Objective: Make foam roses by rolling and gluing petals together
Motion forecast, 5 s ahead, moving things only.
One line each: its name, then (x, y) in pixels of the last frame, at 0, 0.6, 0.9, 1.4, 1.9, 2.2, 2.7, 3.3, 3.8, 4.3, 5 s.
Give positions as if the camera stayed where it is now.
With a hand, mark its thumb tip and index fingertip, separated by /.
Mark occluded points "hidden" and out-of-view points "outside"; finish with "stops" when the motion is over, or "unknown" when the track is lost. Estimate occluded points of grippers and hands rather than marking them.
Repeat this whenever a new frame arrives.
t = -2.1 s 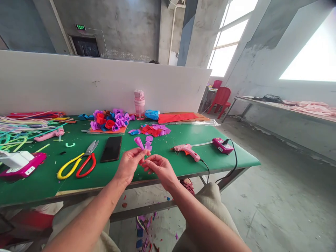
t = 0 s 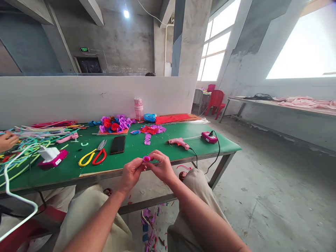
purple foam rose bud on a stem: (146, 160) (141, 151) (135, 150) (154, 136) (148, 139) (144, 141) (127, 140) (142, 144) (150, 146) (156, 144) (146, 146)
left hand: (147, 165)/(149, 166) (146, 158)/(149, 158) (142, 156)/(144, 157) (135, 152)/(136, 151) (136, 152)/(134, 163) (143, 155)/(144, 153) (133, 149)/(133, 150) (144, 154)/(141, 157) (148, 155)/(147, 158) (154, 161)/(153, 163) (146, 159)/(145, 157)
right hand: (143, 162)/(146, 164) (150, 156)/(148, 156) (143, 164)/(142, 165) (154, 151)/(154, 153) (150, 153)/(150, 156) (146, 157)/(147, 160) (142, 170)/(141, 171) (147, 158)/(146, 160) (148, 157)/(147, 156) (153, 153)/(153, 155) (146, 157)/(147, 157)

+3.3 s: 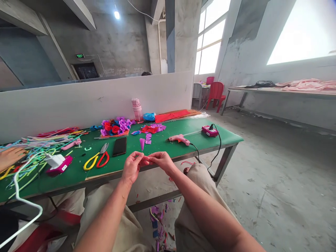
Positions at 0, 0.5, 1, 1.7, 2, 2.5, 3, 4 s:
purple foam rose bud on a stem: (142, 144) (150, 145) (156, 143) (146, 145) (144, 147) (146, 146) (153, 142) (145, 148)
left hand: (144, 154)/(142, 156) (148, 154)/(148, 157) (155, 160)/(154, 161) (147, 158)/(146, 157) (146, 157)/(145, 158) (143, 156)/(141, 162) (144, 170)/(144, 174) (147, 158)/(147, 159)
right hand: (148, 157)/(147, 159) (149, 156)/(147, 155) (153, 152)/(154, 154) (147, 156)/(147, 156) (145, 157)/(145, 157) (146, 156)/(147, 156) (152, 151)/(153, 152) (147, 157)/(147, 158)

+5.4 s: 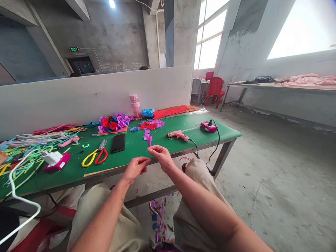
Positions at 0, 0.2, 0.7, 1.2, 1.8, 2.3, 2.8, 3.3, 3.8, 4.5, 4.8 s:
purple foam rose bud on a stem: (150, 141) (147, 141) (136, 147) (126, 128) (127, 125) (129, 129) (131, 128) (131, 128) (124, 127) (136, 130) (142, 134)
purple foam petal: hidden hidden hidden hidden hidden hidden hidden hidden (139, 135) (143, 143) (144, 148)
left hand: (152, 160)/(152, 163) (150, 157)/(152, 160) (144, 155)/(144, 154) (130, 137)/(130, 138) (131, 132)/(132, 135) (130, 136)/(132, 140) (133, 136)/(134, 140) (133, 135)/(135, 139) (134, 133)/(135, 137) (144, 140)/(142, 143) (146, 144)/(144, 147)
right hand: (149, 150)/(149, 151) (147, 152)/(147, 153) (144, 156)/(144, 157) (155, 169)/(155, 172) (152, 128)/(150, 130) (150, 131)/(150, 132) (148, 133)/(148, 134) (149, 131)/(151, 131) (140, 134)/(143, 138) (175, 131)/(178, 135) (185, 139)/(187, 138)

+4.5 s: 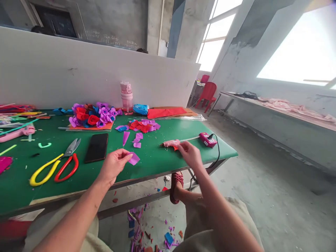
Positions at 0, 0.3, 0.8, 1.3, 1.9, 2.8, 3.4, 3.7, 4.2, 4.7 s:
purple foam rose bud on a stem: (125, 138) (133, 143) (140, 150) (140, 153) (136, 147) stops
purple foam petal: (134, 159) (133, 162) (131, 167) (135, 172) (132, 169) stops
pink hot glue gun: (174, 145) (174, 145) (173, 146) (174, 140) (162, 155) (152, 160) (149, 164) (149, 163) (148, 163) (150, 161)
left hand: (135, 155)/(132, 157) (136, 157)/(133, 160) (137, 162)/(132, 164) (142, 169)/(136, 170) (133, 165)/(130, 168) stops
right hand: (176, 145)/(177, 149) (182, 152)/(185, 152) (178, 148)/(179, 155) (176, 143)/(173, 148) (164, 160)/(167, 167) (152, 169)/(159, 171) (151, 171)/(159, 173) (151, 171)/(157, 173) (151, 170)/(157, 172) (153, 168)/(157, 170)

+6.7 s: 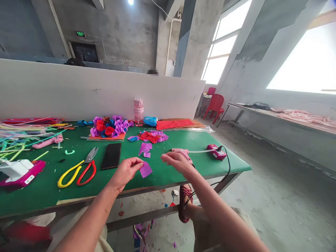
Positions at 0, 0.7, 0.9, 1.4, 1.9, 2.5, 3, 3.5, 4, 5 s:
purple foam rose bud on a stem: (143, 148) (142, 145) (143, 148) (146, 150) (149, 152) (150, 151) (151, 152) (151, 153) (150, 152) (149, 151)
purple foam petal: (145, 169) (155, 149) (153, 150) (154, 151) (154, 151) (154, 151) (154, 151) (153, 152) (151, 152) (150, 150)
left hand: (147, 163)/(145, 167) (141, 157)/(141, 159) (143, 160)/(141, 163) (150, 164)/(147, 164) (153, 164)/(150, 165) (153, 164)/(150, 165) (153, 164)/(150, 166) (151, 164)/(149, 166) (151, 163)/(149, 166) (151, 164)/(149, 163)
right hand: (165, 155)/(166, 162) (162, 151)/(159, 154) (158, 153)/(155, 155) (157, 154)/(153, 158) (157, 155)/(153, 157) (157, 155)/(154, 159) (156, 155)/(153, 158) (155, 155)/(152, 157) (154, 155)/(150, 157) (148, 160)/(148, 162)

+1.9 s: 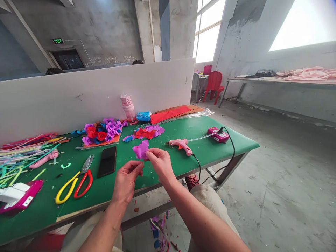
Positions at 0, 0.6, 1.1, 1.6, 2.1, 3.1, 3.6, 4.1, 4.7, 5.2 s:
purple foam petal: (143, 150) (142, 151) (142, 151) (142, 152) (140, 152) (138, 150) (134, 154) stops
left hand: (144, 164)/(142, 165) (144, 165)/(142, 165) (144, 164)/(142, 166) (142, 164)/(142, 167) (142, 164)/(141, 167) (141, 165)/(140, 163) (134, 162)/(135, 161) (132, 162)/(134, 155) (133, 162)/(137, 161) (135, 163)/(136, 161)
right hand: (147, 154)/(143, 157) (146, 154)/(144, 159) (145, 154)/(142, 158) (143, 154)/(140, 157) (141, 155)/(138, 158) (137, 161)/(139, 163) (133, 164)/(134, 166) (133, 164)/(134, 168) stops

